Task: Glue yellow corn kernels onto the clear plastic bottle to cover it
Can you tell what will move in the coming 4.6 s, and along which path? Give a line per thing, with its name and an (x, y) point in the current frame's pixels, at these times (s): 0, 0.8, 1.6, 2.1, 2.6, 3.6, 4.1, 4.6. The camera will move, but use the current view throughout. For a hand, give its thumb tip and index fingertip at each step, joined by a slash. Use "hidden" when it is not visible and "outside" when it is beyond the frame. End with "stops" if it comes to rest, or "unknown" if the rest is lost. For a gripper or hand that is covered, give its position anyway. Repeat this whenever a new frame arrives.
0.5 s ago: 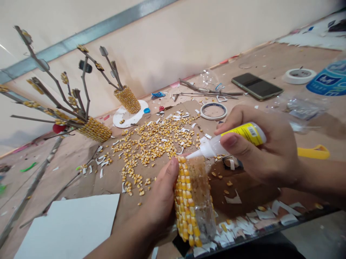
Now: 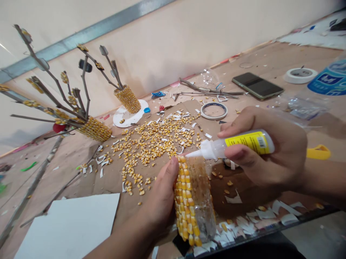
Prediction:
clear plastic bottle partly covered with corn kernels: (194, 201) (193, 200) (193, 200) (193, 200) (194, 197) (182, 183) stops
white glue bottle with yellow label: (235, 145) (239, 150) (242, 151) (242, 153) (217, 141) (174, 119) (170, 122) (165, 126)
left hand: (177, 155)/(196, 154) (176, 155)/(194, 152) (177, 156)/(195, 153) (176, 156)/(195, 154) (174, 155)/(192, 151) (156, 151)/(179, 142) (155, 152)/(180, 141) (158, 153)/(180, 147)
right hand: (216, 149)/(229, 148) (215, 160)/(231, 149) stops

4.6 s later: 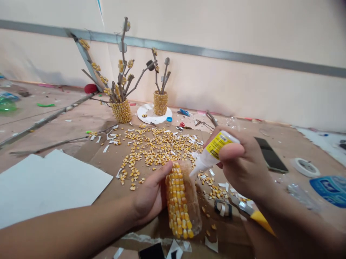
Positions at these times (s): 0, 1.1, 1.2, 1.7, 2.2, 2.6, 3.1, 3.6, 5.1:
white glue bottle with yellow label: (215, 151) (215, 153) (215, 154) (214, 155) (213, 157) (214, 158) (215, 160) (216, 166) (213, 175)
right hand: (227, 148)/(219, 158) (194, 145)/(214, 159) (194, 146)/(214, 160) (193, 149)/(212, 161) (190, 154)/(209, 162) (190, 155)/(210, 163) (191, 157)/(210, 163) (191, 166)/(207, 168) (191, 172)/(205, 177)

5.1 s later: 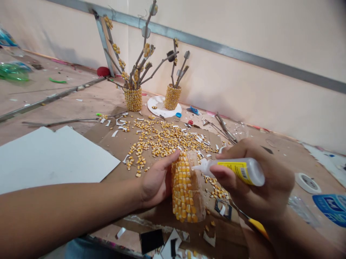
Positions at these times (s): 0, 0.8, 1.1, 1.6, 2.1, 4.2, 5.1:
clear plastic bottle partly covered with corn kernels: (188, 187) (186, 182) (186, 179) (185, 174) (184, 172) (183, 166) (185, 172)
white glue bottle with yellow label: (232, 170) (231, 177) (230, 181) (230, 187) (231, 193) hidden (232, 186)
left hand: (181, 151)/(202, 160) (178, 148)/(199, 157) (175, 146)/(198, 153) (174, 143)/(194, 149) (173, 142)/(194, 147) (169, 140)/(191, 142) (170, 140)/(195, 146)
right hand: (208, 164)/(222, 171) (204, 176)/(219, 175) (204, 181)/(220, 179) (203, 187)/(219, 182) (206, 192)/(222, 187) unknown

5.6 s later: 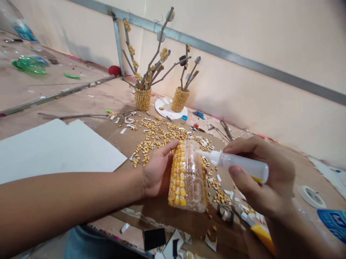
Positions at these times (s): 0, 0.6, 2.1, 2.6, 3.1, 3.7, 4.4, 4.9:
clear plastic bottle partly covered with corn kernels: (188, 176) (195, 206) (205, 210) stops
white glue bottle with yellow label: (237, 165) (221, 145) (236, 160) stops
yellow utility knife: (258, 231) (258, 231) (258, 231) (262, 219) (259, 178) (226, 139) (210, 161) (206, 161)
left hand: (178, 141)/(204, 152) (210, 187)/(202, 167) (169, 159)/(169, 157) (165, 158)/(166, 157) (172, 158)/(170, 160) (194, 141)/(183, 147) (204, 150)/(189, 154) (203, 151)/(189, 157)
right hand: (226, 164)/(228, 159) (222, 139)/(219, 142) unknown

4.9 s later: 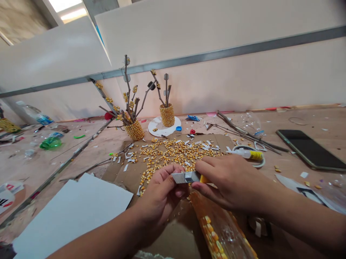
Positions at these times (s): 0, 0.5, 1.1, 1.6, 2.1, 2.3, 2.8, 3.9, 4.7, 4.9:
clear plastic bottle partly covered with corn kernels: (221, 228) (221, 228) (221, 228) (221, 228) (221, 228) (221, 228) (221, 228) (221, 228) (229, 235) (228, 236)
yellow utility knife: (202, 178) (205, 189) (203, 196) (197, 197) (197, 199) (198, 199) (196, 191) (208, 193) (214, 179) (212, 178)
yellow corn kernel: hidden hidden hidden (180, 191) (181, 191) (181, 191) (180, 201) hidden hidden hidden
left hand: (188, 173)/(183, 180) (197, 180)/(187, 187) (195, 188)/(187, 187) (183, 197)/(176, 192) (188, 198)/(178, 194) (188, 196)/(180, 196) (188, 203)/(184, 208) (201, 194)/(191, 190) (204, 204)/(201, 201) (207, 205)/(204, 203)
right hand: (192, 181)/(202, 180) (203, 187)/(187, 186) (205, 188)/(194, 189) (187, 206)/(206, 198) (189, 209)/(209, 201) (189, 209)/(210, 201) (196, 190)/(216, 189) (203, 189)/(194, 191) (206, 190)/(210, 193) (205, 187)/(210, 191)

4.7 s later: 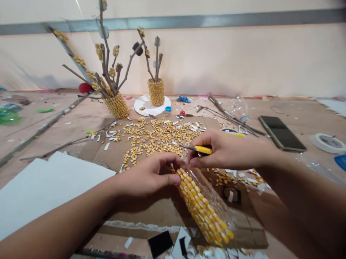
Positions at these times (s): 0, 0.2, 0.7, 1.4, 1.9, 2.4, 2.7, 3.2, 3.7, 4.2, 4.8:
yellow utility knife: (201, 149) (200, 149) (197, 150) (195, 151) (197, 139) (193, 138) (191, 140) (192, 141) (191, 139) (191, 146) (191, 156)
left hand: (186, 180)/(183, 177) (188, 180)/(186, 178) (189, 180)/(184, 179) (187, 180)/(187, 178) (184, 180)/(187, 175) (168, 173)/(178, 164) (164, 159)/(167, 160) (165, 158)/(169, 160) (172, 151)/(174, 152) (178, 153)/(171, 155) (176, 162)/(171, 160)
right hand: (188, 167)/(192, 169) (189, 164)/(192, 167) (185, 168)/(190, 168) (185, 168)/(190, 167) (187, 149)/(192, 153) (190, 143)/(190, 146) (190, 145)/(190, 148) (192, 145)/(192, 147) (181, 144)/(185, 148) (173, 158)/(191, 154) (177, 169)/(196, 158)

